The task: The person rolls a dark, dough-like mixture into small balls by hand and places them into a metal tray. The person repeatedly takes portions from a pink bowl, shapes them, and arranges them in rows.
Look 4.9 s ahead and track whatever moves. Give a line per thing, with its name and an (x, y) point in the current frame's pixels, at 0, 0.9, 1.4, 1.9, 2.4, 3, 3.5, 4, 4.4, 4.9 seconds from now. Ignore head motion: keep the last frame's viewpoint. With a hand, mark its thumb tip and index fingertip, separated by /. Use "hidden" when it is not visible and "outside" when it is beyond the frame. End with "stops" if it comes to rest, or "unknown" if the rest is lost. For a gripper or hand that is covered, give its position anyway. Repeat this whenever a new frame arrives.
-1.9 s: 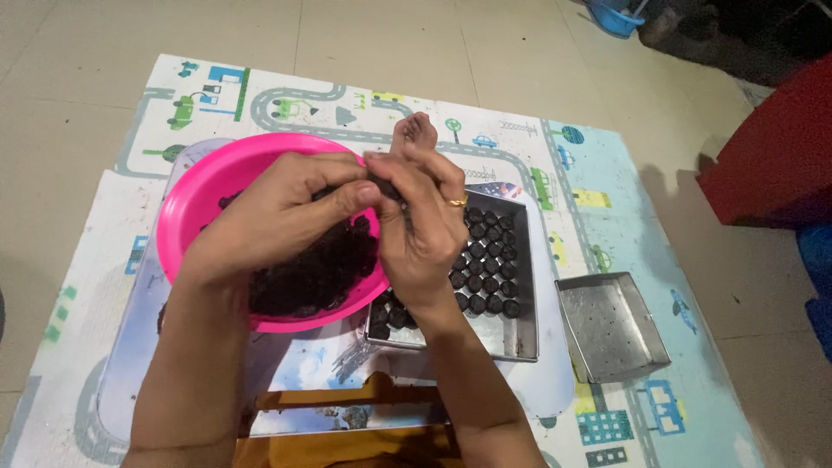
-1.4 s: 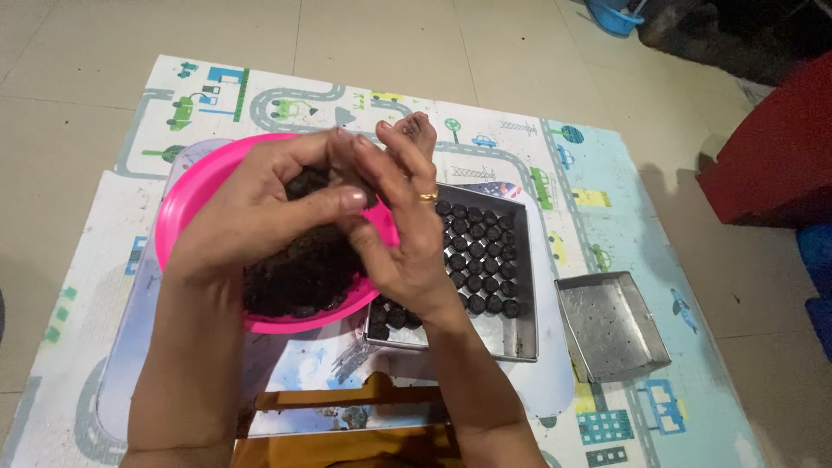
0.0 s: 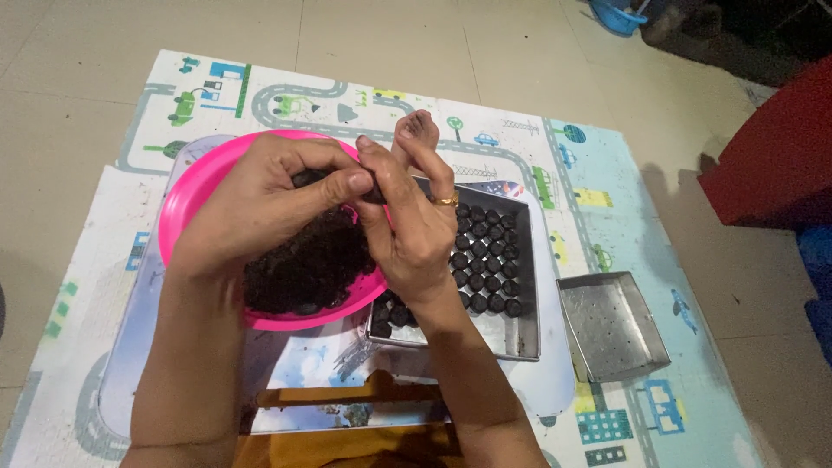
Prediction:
small dark dough ball: (374, 191) (363, 178) (359, 186) (374, 172) (351, 165) (383, 172) (409, 177) (399, 163) (389, 176) (373, 186)
left hand: (369, 180)/(379, 198) (367, 197)/(379, 184) (372, 201)/(357, 198) (379, 174)/(364, 196) (350, 170)/(337, 189) (367, 187)/(374, 185) (362, 159)/(358, 151) (358, 158)/(374, 126) (373, 170)/(377, 141) (366, 171)/(368, 168)
right hand: (362, 198)/(367, 151) (353, 197)/(367, 164) (370, 192)/(368, 165) (376, 194)/(398, 147) (363, 190)/(358, 151) (399, 181)/(394, 155) (410, 176)/(393, 165) (392, 170)/(385, 124) (378, 173)/(367, 172) (354, 195)/(379, 175)

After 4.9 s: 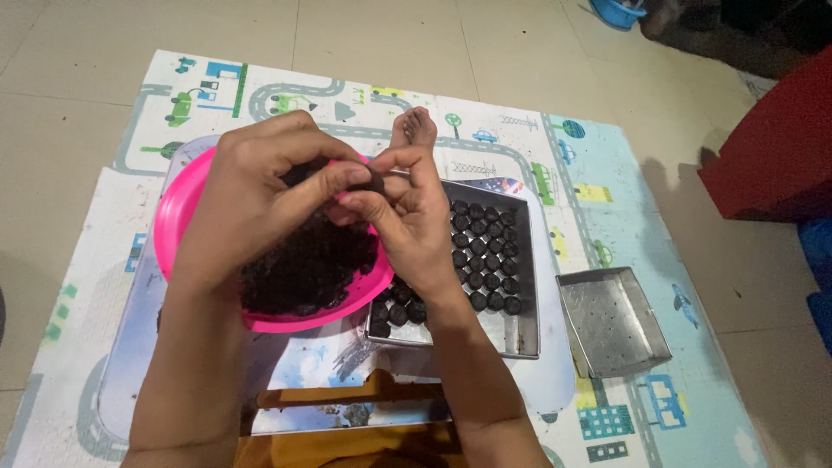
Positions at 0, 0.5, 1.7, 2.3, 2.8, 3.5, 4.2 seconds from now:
small dark dough ball: (369, 183) (375, 160) (359, 166) (341, 149) (361, 181) stops
dark dough lump: (302, 173) (308, 166) (305, 169) (289, 157) (303, 174) stops
left hand: (362, 169)/(364, 165) (363, 164)/(367, 155) (359, 169)/(363, 177) (342, 147)/(349, 153) (362, 178)/(345, 192) (364, 184)/(365, 182) (366, 181)/(370, 176)
right hand: (351, 193)/(376, 173) (377, 172)/(388, 138) (368, 181)/(371, 168) (343, 194)/(358, 172) (358, 197)/(365, 152) (368, 184)/(358, 159) (362, 181)/(360, 153)

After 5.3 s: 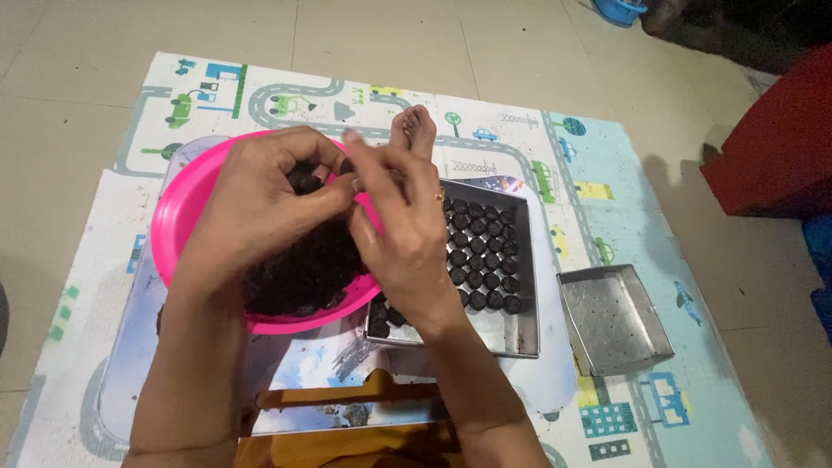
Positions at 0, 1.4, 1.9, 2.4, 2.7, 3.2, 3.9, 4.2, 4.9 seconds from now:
small dark dough ball: (348, 169) (359, 169) (364, 183) (362, 172) (356, 190) (352, 177) (350, 169) (348, 165) (364, 171)
left hand: (350, 183)/(345, 183) (356, 168)/(360, 180) (358, 178)/(364, 182) (360, 170)/(351, 173) (349, 175)/(351, 178) (349, 174)/(360, 175) (351, 181)/(362, 173) (353, 175)/(361, 170) (354, 173)/(355, 198)
right hand: (357, 182)/(356, 139) (360, 182)/(366, 145) (359, 184)/(358, 158) (344, 186)/(374, 154) (356, 186)/(354, 153) (357, 186)/(354, 149) (358, 177)/(352, 153) (361, 175)/(357, 142) (355, 177)/(368, 153)

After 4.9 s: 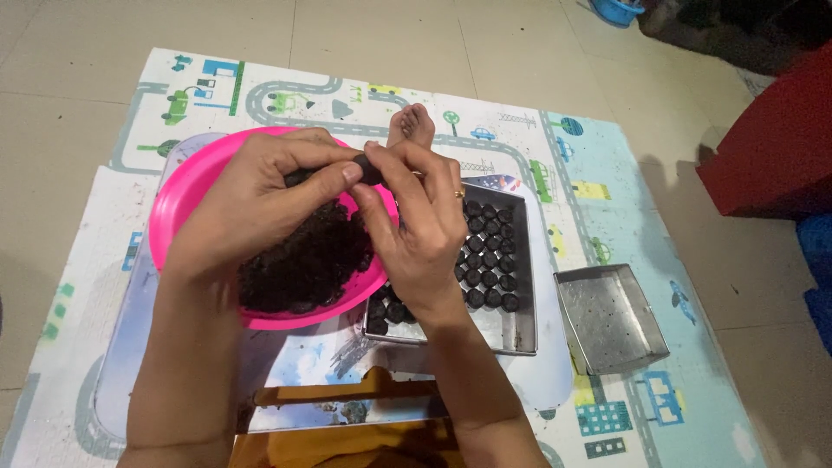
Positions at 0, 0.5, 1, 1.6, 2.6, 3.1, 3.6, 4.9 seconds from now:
small dark dough ball: (368, 169) (367, 170) (372, 169) (369, 168) (367, 159) (386, 175) hidden (376, 345)
dark dough lump: (300, 177) (299, 173) (297, 168) (296, 166) (292, 164) (329, 178) hidden (344, 141)
left hand: (358, 171)/(359, 196) (358, 175)/(379, 153) (363, 169)/(370, 163) (363, 164)/(367, 165) (355, 159)/(359, 158) (371, 165)/(357, 164) (389, 247)/(398, 240) (362, 134)/(385, 94)
right hand: (359, 174)/(373, 150) (368, 174)/(370, 143) (358, 175)/(378, 140) (362, 172)/(373, 143) (362, 175)/(375, 136) (385, 178)/(385, 157) (440, 281)/(439, 267) (360, 200)/(366, 149)

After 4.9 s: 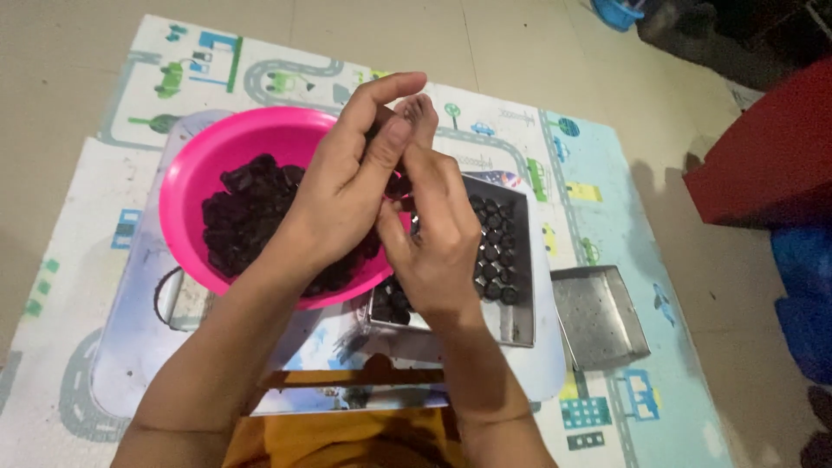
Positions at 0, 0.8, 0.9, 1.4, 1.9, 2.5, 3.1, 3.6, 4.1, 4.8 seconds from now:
dark dough lump: (382, 127) (339, 149) (342, 152) (337, 151) (281, 133) (315, 125) (345, 154) (368, 176) hidden hidden
left hand: (405, 121)/(423, 82) (353, 165)/(358, 136) (359, 165)/(365, 142) (360, 169)/(353, 148) (336, 135)/(331, 125) (342, 123)/(339, 117) (371, 174)/(352, 161) (369, 162)/(374, 177) (366, 178)/(367, 205) (350, 177)/(345, 182)
right hand: (389, 187)/(402, 137) (359, 167)/(354, 146) (355, 171)/(360, 152) (355, 170)/(356, 152) (380, 163)/(389, 150) (351, 175)/(340, 160) (367, 170)/(364, 131) (366, 177)/(375, 132) (356, 185)/(355, 158) (358, 186)/(352, 145)

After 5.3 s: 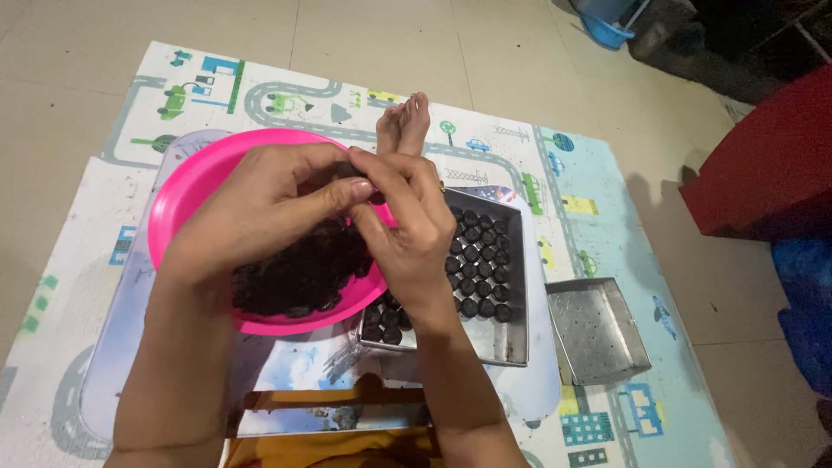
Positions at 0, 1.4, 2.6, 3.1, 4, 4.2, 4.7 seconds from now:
dark dough lump: (361, 182) (360, 173) (362, 168) (369, 173) (386, 172) (390, 172) (386, 179)
left hand: (367, 188)/(386, 178) (365, 182)/(375, 155) (378, 180)/(396, 167) (372, 183)/(368, 196) (383, 188)/(400, 145) (397, 187)/(400, 125) (380, 169)/(403, 143)
right hand: (359, 186)/(358, 153) (364, 185)/(368, 156) (370, 171)/(372, 147) (377, 191)/(374, 149) (382, 178)/(367, 150) (385, 173)/(376, 164) (396, 164)/(382, 149)

